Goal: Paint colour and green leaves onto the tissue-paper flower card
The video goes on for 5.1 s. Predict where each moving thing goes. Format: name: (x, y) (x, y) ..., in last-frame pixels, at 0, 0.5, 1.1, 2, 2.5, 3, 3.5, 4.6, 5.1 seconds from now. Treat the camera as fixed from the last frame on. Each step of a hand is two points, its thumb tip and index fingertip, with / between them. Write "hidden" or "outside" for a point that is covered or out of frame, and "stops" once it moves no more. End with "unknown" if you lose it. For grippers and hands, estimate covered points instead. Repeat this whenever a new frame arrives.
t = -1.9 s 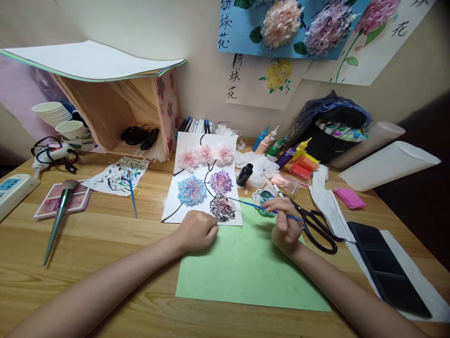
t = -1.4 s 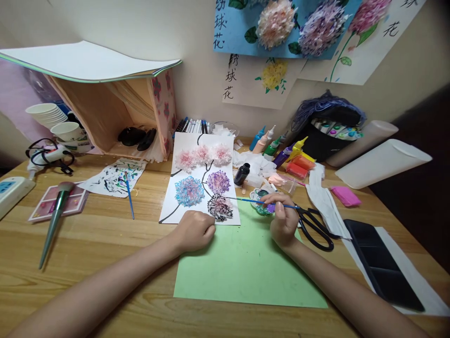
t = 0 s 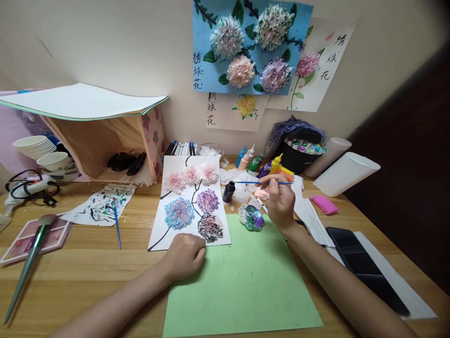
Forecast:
thin blue paintbrush: (260, 183) (257, 209) (250, 217) (249, 217) (271, 199) (260, 184) (267, 211) (251, 226) (254, 225)
right hand: (272, 181)/(261, 185) (274, 205)/(261, 208) (264, 213)/(251, 217) (263, 213)/(253, 218) (286, 197)/(270, 199) (272, 181)/(260, 185) (280, 207)/(268, 210) (263, 225)/(252, 227) (266, 224)/(255, 228)

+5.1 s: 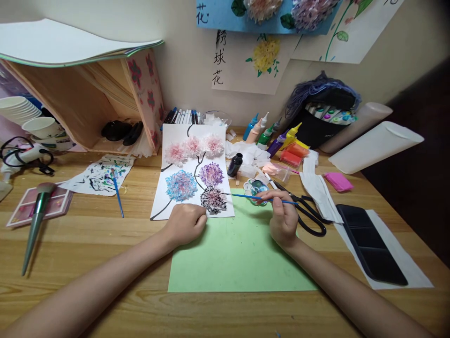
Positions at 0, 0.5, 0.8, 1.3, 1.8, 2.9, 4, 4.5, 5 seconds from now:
thin blue paintbrush: (260, 198) (267, 199) (266, 201) (264, 204) (262, 201) (272, 144) (267, 202) stops
left hand: (201, 214)/(198, 225) (199, 216)/(196, 227) (179, 224)/(183, 225) (179, 221)/(194, 217) (177, 220)/(193, 216) (175, 218)/(191, 218) (149, 192)/(160, 187) (154, 158)/(159, 166) (159, 159)/(164, 157)
right hand: (274, 198)/(261, 201) (283, 200)/(270, 203) (282, 205)/(268, 203) (278, 203)/(266, 206) (278, 200)/(266, 202) (287, 134)/(268, 144) (284, 204)/(270, 201) (284, 209)/(268, 207) (285, 205)/(269, 203)

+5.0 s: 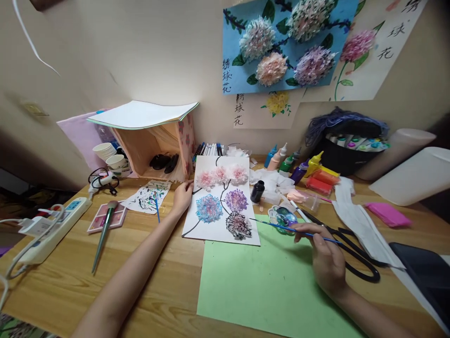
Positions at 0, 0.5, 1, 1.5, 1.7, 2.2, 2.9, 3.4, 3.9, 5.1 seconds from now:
thin blue paintbrush: (294, 232) (292, 227) (284, 224) (281, 224) (282, 225) (283, 224) (283, 222) (285, 224) (282, 221) (313, 215)
right hand: (314, 234)/(297, 230) (307, 229)/(294, 229) (295, 230)/(282, 226) (291, 230)/(277, 222) (292, 231)/(278, 222) (296, 228)/(280, 222) (296, 226)/(282, 221) (298, 227)/(283, 222) (296, 225)/(281, 220) (327, 217)/(309, 213)

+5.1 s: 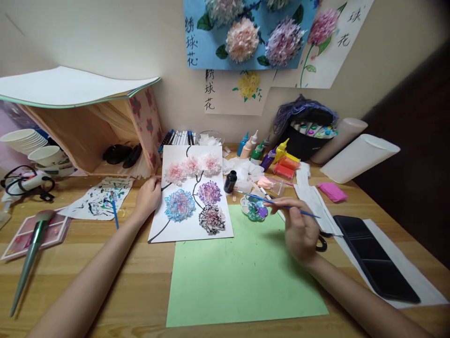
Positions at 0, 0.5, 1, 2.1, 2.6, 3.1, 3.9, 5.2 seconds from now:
thin blue paintbrush: (280, 205) (265, 164) (268, 160) (248, 199) (250, 199) (249, 200) (271, 166) (250, 193)
right hand: (292, 206)/(277, 203) (274, 156)/(257, 165) (284, 150)/(266, 160) (256, 195)/(249, 198) (259, 194)/(252, 197) (260, 193)/(252, 197) (281, 159)/(267, 164) (257, 188)/(247, 192)

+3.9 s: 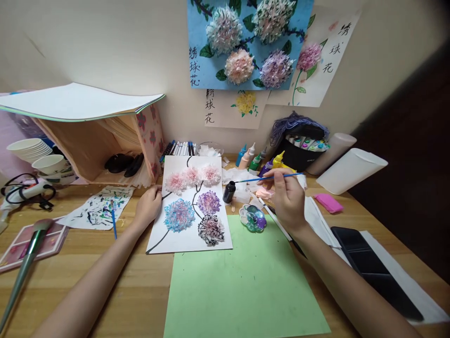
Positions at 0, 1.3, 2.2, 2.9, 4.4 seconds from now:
thin blue paintbrush: (268, 178) (249, 205) (244, 205) (244, 204) (272, 165)
right hand: (277, 172)/(265, 176) (256, 200)/(246, 203) (250, 200)/(243, 205) (249, 199)/(242, 204) (280, 157)/(268, 167)

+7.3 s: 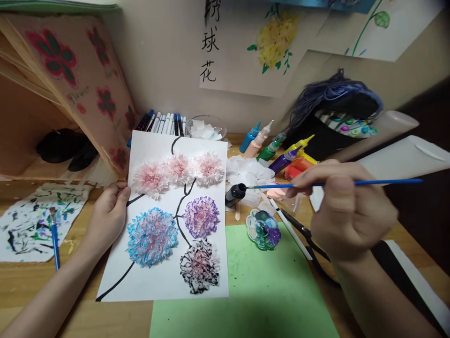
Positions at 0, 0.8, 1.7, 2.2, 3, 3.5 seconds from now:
thin blue paintbrush: (332, 184) (321, 175) (249, 227) (250, 225) (254, 221) (247, 224)
right hand: (332, 175)/(297, 189) (330, 166)/(295, 184) (251, 222)/(243, 234) (251, 219)/(242, 232) (254, 214)/(245, 228) (249, 217)/(240, 229)

